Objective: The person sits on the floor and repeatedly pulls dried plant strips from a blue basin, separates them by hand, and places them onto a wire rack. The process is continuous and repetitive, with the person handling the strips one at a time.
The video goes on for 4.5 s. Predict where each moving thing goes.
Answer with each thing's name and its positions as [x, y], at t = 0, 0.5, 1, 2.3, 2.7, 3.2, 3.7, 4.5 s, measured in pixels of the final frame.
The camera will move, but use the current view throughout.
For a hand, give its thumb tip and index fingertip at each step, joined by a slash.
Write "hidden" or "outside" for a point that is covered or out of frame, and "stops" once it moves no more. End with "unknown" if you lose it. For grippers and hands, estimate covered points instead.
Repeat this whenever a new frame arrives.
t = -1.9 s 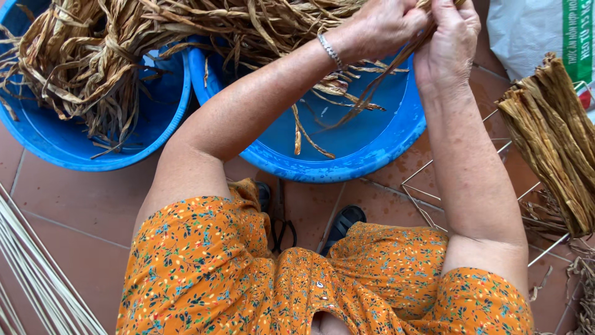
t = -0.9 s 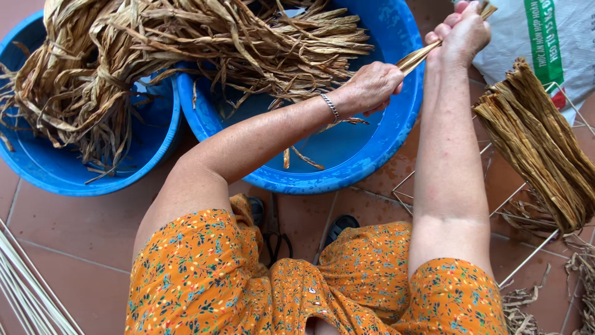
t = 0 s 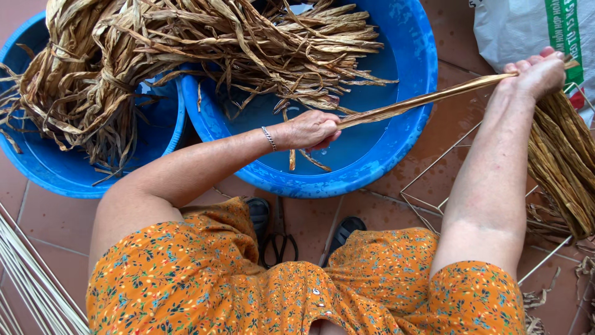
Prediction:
small bunch of dried plant strips: [426, 99] [420, 107] [415, 91] [386, 47] [388, 77] [418, 90] [429, 100] [413, 97]
left hand: [331, 125]/[326, 141] [291, 143]/[286, 150] [281, 159]/[283, 157] [374, 53]/[374, 72] [356, 97]/[353, 112] [306, 130]/[303, 133] [271, 128]/[275, 122] [300, 93]/[293, 89]
right hand: [568, 52]/[557, 43] [579, 47]/[560, 49] [506, 9]/[507, 26] outside outside [538, 30]/[533, 28] [547, 17]/[527, 25] [473, 8]/[458, 15]

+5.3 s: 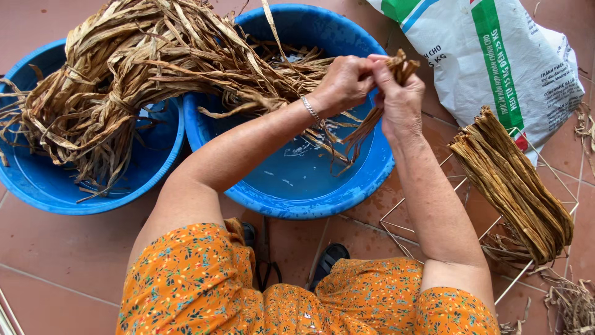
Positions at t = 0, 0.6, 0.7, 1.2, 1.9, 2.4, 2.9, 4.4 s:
small bunch of dried plant strips: [372, 118] [387, 102] [389, 100] [396, 117] [413, 137] [384, 141] [373, 164] [399, 119]
left hand: [379, 75]/[373, 79] [402, 73]/[398, 85] [398, 84]/[394, 99] [370, 135]/[364, 149] [289, 169]/[285, 173] [272, 163]/[277, 155] [323, 134]/[321, 133] [365, 139]/[358, 149]
right hand: [381, 63]/[376, 63] [441, 43]/[419, 53] [449, 45]/[429, 54] [487, 62]/[470, 68] [526, 107]/[508, 107] [421, 87]/[412, 99] [367, 117]/[368, 118] [495, 71]/[483, 70]

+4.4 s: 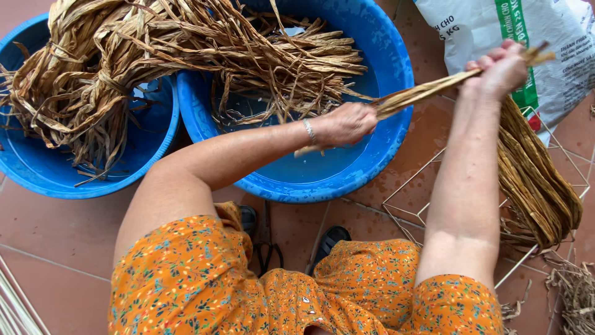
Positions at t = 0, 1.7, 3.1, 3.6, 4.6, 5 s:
small bunch of dried plant strips: [409, 96] [412, 133] [374, 130] [398, 111] [376, 130] [375, 137]
left hand: [371, 118]/[363, 129] [259, 156]/[260, 155] [386, 84]/[382, 100] [348, 114]/[344, 128] [296, 119]/[295, 118] [318, 97]/[320, 98]

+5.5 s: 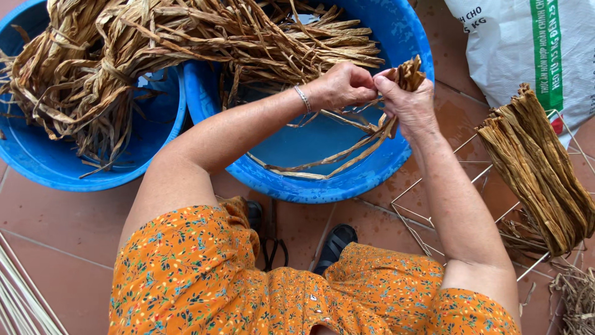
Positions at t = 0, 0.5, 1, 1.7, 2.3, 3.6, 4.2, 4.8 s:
small bunch of dried plant strips: [379, 135] [413, 151] [420, 149] [394, 121] [402, 110] [410, 116] [394, 144] [384, 149]
left hand: [371, 96]/[368, 98] [292, 118]/[294, 114] [328, 134]/[334, 131] [399, 77]/[395, 70] [410, 89]/[400, 101] [273, 157]/[272, 155] [315, 106]/[317, 101] [348, 88]/[350, 93]
right hand: [376, 82]/[377, 79] [422, 77]/[415, 83] [432, 81]/[427, 85] [427, 54]/[416, 46] [471, 37]/[455, 43] [526, 61]/[513, 62] [407, 83]/[402, 90] [384, 90]/[378, 94]

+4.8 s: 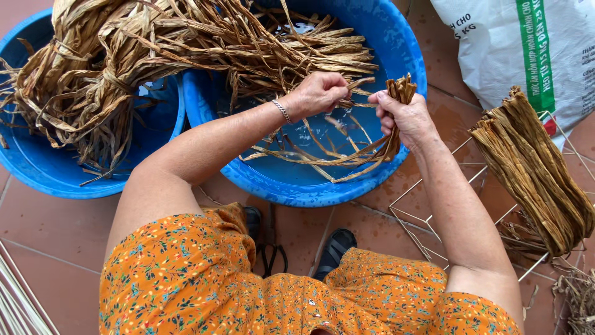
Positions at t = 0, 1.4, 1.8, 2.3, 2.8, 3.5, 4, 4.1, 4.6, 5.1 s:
small bunch of dried plant strips: [381, 152] [408, 112] [423, 117] [371, 135] [367, 152] [345, 133] [337, 129] [340, 131] [400, 125] [424, 124]
left hand: [345, 93]/[346, 98] [345, 130]/[340, 143] [301, 148]/[300, 152] [295, 105]/[288, 98] [316, 41]/[312, 42] [329, 128]/[333, 107] [358, 79]/[358, 81] [367, 80]/[367, 82] [373, 153]/[366, 155] [342, 166]/[338, 168]
right hand: [380, 94]/[374, 98] [521, 51]/[512, 55] [547, 73]/[539, 74] [384, 73]/[381, 80] [362, 104]/[362, 107] [368, 83]/[371, 80] [368, 73]/[360, 69] [380, 69]/[373, 66] [475, 87]/[462, 89] [551, 90]/[533, 91]

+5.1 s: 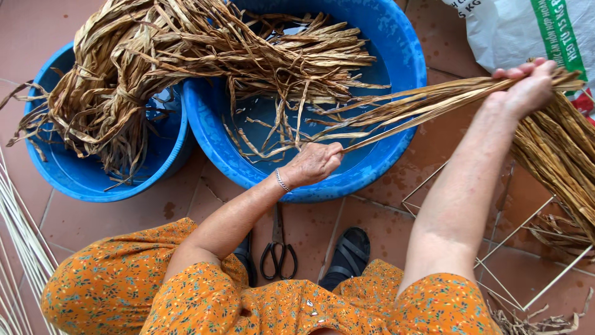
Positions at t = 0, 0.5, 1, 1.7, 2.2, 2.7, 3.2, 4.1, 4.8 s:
small bunch of dried plant strips: [423, 104] [431, 99] [345, 142] [357, 135] [352, 130] [362, 123] [394, 116] [407, 129] [385, 138]
left hand: [338, 156]/[335, 158] [294, 150]/[290, 150] [304, 168]/[304, 151] [334, 94]/[338, 87] [349, 92]/[348, 92] [364, 107]/[370, 106] [355, 141]/[353, 144] [299, 133]/[304, 136] [322, 104]/[323, 101]
right hand: [571, 50]/[549, 54] [589, 37]/[565, 39] [336, 111]/[335, 107] [373, 79]/[383, 77] [360, 85]/[356, 84] [391, 74]/[387, 78] [484, 67]/[471, 71] [479, 63]/[463, 73] [411, 74]/[402, 77]

